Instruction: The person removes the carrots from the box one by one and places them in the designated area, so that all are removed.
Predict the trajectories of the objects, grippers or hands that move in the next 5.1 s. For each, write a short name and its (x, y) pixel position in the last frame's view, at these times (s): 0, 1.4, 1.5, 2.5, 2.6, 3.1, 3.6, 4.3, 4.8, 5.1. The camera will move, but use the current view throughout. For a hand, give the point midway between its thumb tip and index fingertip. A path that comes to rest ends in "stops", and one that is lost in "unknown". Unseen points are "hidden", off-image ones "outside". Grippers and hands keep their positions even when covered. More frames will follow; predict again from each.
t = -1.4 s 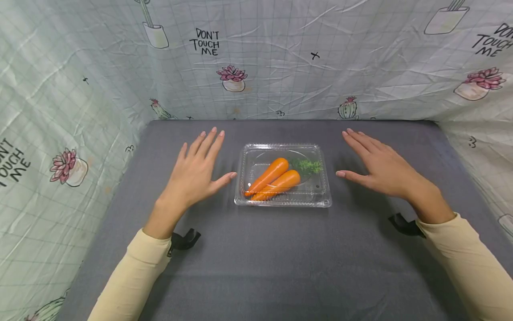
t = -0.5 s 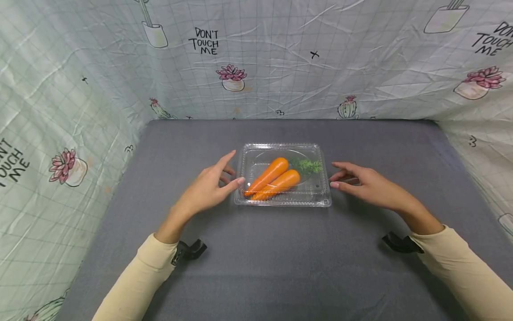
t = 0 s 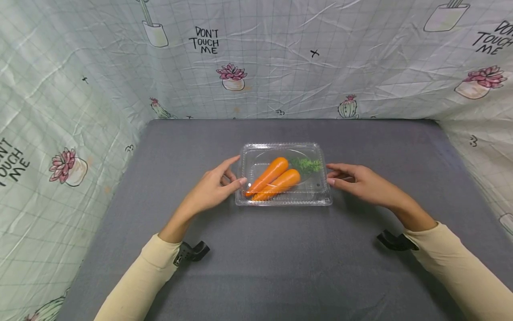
right hand: (327, 173) (326, 186) (325, 186) (323, 192) stops

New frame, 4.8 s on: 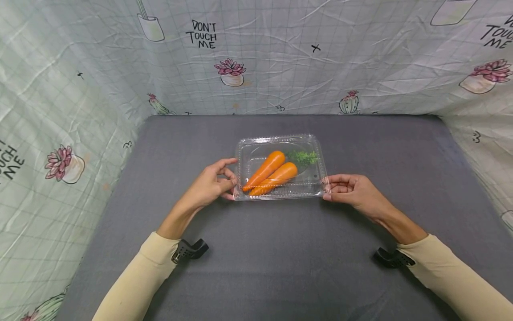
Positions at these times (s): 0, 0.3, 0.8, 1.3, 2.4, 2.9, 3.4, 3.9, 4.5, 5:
clear plastic clamshell box: (281, 168) (281, 167) (281, 168) (281, 167) (284, 171) (280, 181) stops
left hand: (236, 171) (236, 171) (236, 171) (236, 170) (237, 172) (234, 179) (234, 180) (233, 180) (236, 183) (238, 185)
right hand: (324, 191) (324, 192) (325, 195) (326, 193) (325, 170) (323, 183) (324, 188) (325, 185) (329, 179) (331, 165)

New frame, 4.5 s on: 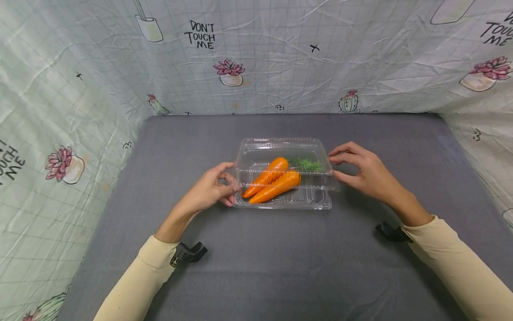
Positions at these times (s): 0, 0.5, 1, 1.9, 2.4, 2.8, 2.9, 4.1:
clear plastic clamshell box: (284, 174) (283, 173) (284, 169) (285, 161) (284, 161) (285, 163) stops
right hand: (330, 169) (332, 156) (329, 140) (323, 118) (321, 117) (321, 122) (320, 125) (323, 135)

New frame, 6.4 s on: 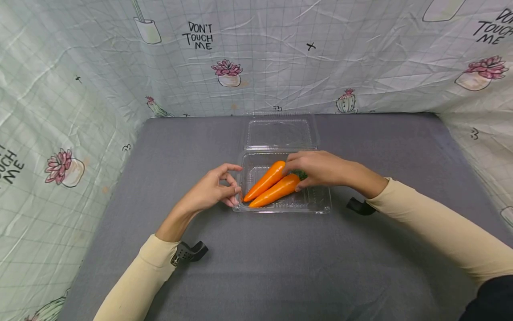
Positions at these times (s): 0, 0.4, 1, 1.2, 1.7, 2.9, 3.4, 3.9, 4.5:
orange carrot with green top: (279, 190) (279, 190) (279, 191) (279, 191) (280, 191) (282, 178) (286, 164) (296, 158) (311, 143)
right hand: (289, 185) (288, 187) (289, 189) (290, 189) (290, 188) (292, 178) (297, 168) (306, 162) (315, 155)

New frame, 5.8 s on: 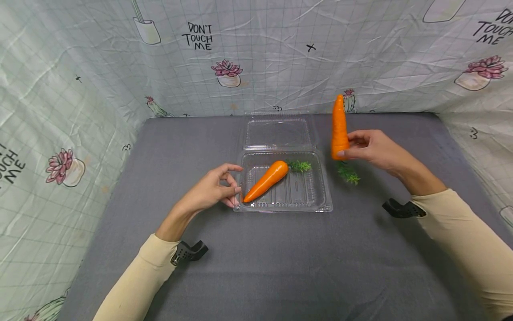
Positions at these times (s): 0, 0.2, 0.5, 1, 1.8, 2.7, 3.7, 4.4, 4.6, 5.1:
orange carrot with green top: (340, 133) (343, 133) (347, 135) (349, 141) (347, 148) (346, 148) (343, 148) stops
right hand: (340, 147) (343, 147) (348, 146) (350, 153) (351, 152) (350, 151) (348, 147) (320, 150) (307, 158) (292, 169)

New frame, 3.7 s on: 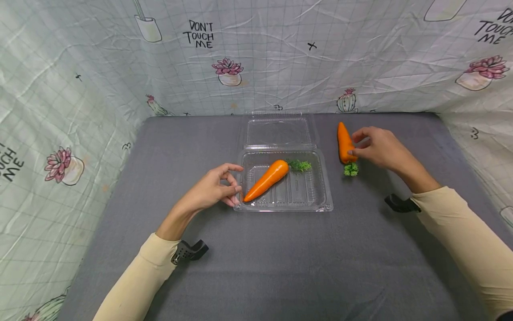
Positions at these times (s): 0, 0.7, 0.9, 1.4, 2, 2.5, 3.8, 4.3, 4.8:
orange carrot with green top: (269, 179) (269, 179) (269, 179) (269, 179) (270, 180) (269, 181) (272, 188) (274, 177) (282, 161)
right hand: (349, 146) (321, 150) (308, 158) (293, 168) (280, 175) (275, 180) (281, 186) (279, 178) (287, 164)

